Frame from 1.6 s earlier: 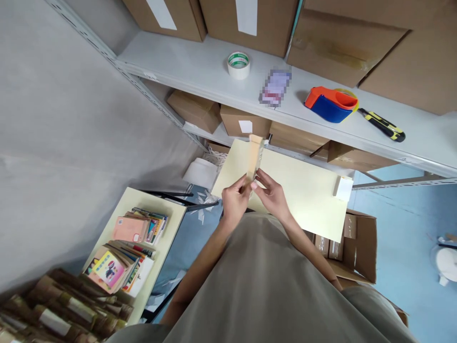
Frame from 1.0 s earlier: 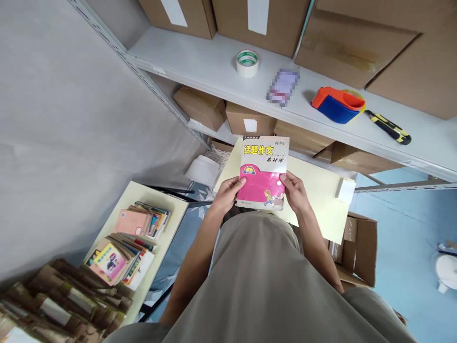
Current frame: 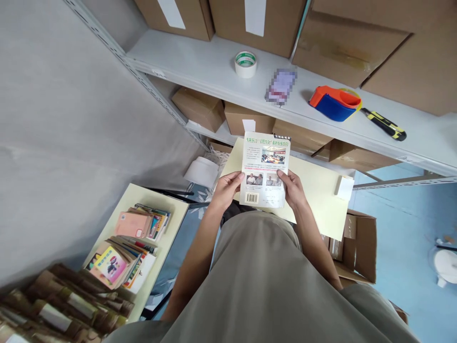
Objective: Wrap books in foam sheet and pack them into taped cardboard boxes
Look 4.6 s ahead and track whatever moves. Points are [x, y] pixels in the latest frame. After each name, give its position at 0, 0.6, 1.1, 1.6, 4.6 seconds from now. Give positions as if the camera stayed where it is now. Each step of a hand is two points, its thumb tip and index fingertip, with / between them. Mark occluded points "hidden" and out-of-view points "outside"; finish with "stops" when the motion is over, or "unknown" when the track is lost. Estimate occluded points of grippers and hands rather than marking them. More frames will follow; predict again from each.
pink and gray paperback book: [264, 171] [257, 172] [256, 172] [260, 178] [232, 174]
left hand: [247, 174]/[250, 173] [256, 188]/[259, 185] [245, 182]/[244, 175] [246, 171]/[243, 171] [236, 169]/[237, 170]
right hand: [278, 171]/[271, 169] [264, 175]/[260, 174] [271, 178]/[265, 173] [275, 175]/[272, 166] [243, 182]/[245, 182]

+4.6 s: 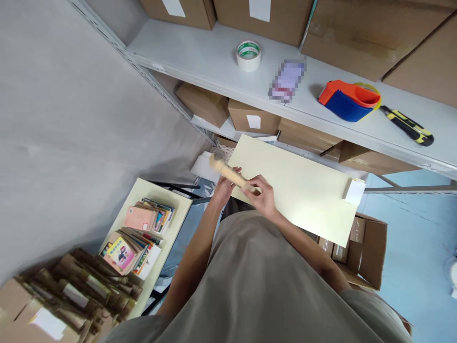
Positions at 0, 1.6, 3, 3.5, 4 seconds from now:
pink and gray paperback book: [232, 175] [250, 157] stops
white foam sheet: hidden [214, 166] [214, 169] [200, 160] [198, 156]
right hand: [241, 187]/[244, 186] [223, 166]/[222, 164] [218, 167]/[219, 166] [212, 155]/[212, 155] [205, 148]/[211, 144]

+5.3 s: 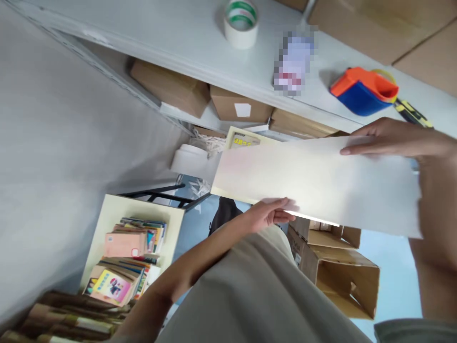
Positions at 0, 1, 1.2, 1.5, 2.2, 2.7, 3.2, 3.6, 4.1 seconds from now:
white foam sheet: [314, 181] [278, 184] [282, 182] [292, 182] [284, 187] [277, 184] [276, 182] [275, 179] [284, 183]
left hand: [289, 198]/[292, 203] [250, 178]/[249, 167] [250, 173]/[250, 173] [247, 171]/[247, 170] [249, 179]/[246, 168] [238, 170]/[242, 165] [238, 152]/[235, 148] [243, 146]/[238, 143] unknown
right hand: [340, 148]/[354, 146] [320, 187]/[315, 193] [325, 185]/[318, 188] [340, 181]/[333, 184] [329, 190]/[330, 190] [244, 175]/[243, 173] [243, 176]/[243, 169] [248, 183]/[249, 183] [285, 188]/[292, 177]

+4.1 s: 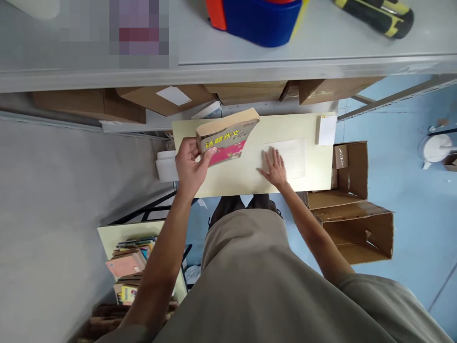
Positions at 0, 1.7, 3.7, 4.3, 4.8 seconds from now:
pink and gray paperback book: hidden hidden [265, 162] [244, 163] [243, 166]
white foam sheet: [253, 165] [245, 169] [271, 166] [244, 165] [243, 168]
right hand: [257, 169]/[263, 154] [308, 161]/[308, 165] [250, 124]/[259, 131] [227, 151]/[234, 142] [244, 153]/[247, 140]

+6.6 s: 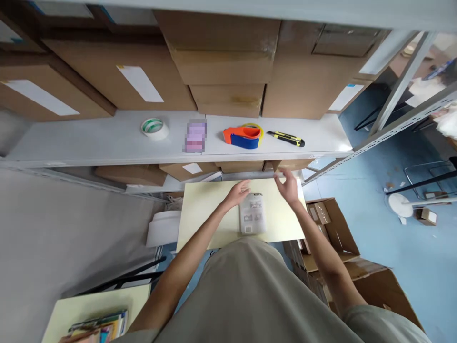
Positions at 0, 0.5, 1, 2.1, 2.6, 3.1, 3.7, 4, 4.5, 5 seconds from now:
yellow and black utility knife: [287, 138] [284, 136] [281, 186] [241, 205] [242, 215] [245, 237] [282, 183] [289, 137] stops
left hand: [252, 190]/[252, 182] [279, 145]/[282, 134] [239, 219]/[241, 215] [230, 214]/[238, 206] [230, 214]/[237, 208] [232, 217]/[237, 206] [257, 193]/[262, 192] [277, 150]/[281, 146] [257, 199]/[258, 195] [248, 221]/[245, 216]
right hand: [274, 175]/[275, 169] [284, 142]/[281, 135] [282, 193]/[283, 182] [242, 209]/[243, 205] [245, 220]/[244, 215] [249, 244]/[247, 240] [279, 192]/[282, 181] [290, 144]/[290, 135] [280, 168]/[277, 163] [261, 211]/[263, 214]

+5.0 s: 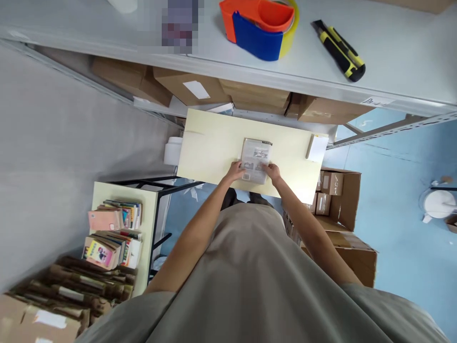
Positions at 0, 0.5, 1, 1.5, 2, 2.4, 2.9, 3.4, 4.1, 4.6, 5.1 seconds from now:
pink and gray paperback book: [255, 161] [244, 154] [225, 150] [212, 140] [199, 154] [195, 159] [191, 138] [197, 136] stops
white foam sheet: [255, 163] [242, 155] [218, 152] [206, 141] [196, 157] [193, 161] [190, 139] [198, 137] stops
left hand: [246, 170]/[244, 164] [233, 158]/[234, 154] [209, 157]/[218, 152] [223, 170]/[225, 146] [189, 159]/[203, 154] [188, 162]/[196, 155] [191, 146]/[186, 137] [191, 152]/[189, 136] [129, 207]/[127, 201] [76, 297]/[88, 288] outside/[83, 342]
right hand: [261, 164]/[263, 167] [243, 160]/[245, 155] [226, 155]/[232, 145] [201, 146]/[212, 149] [207, 151]/[207, 156] [200, 155]/[207, 158] [196, 133]/[203, 141] unknown

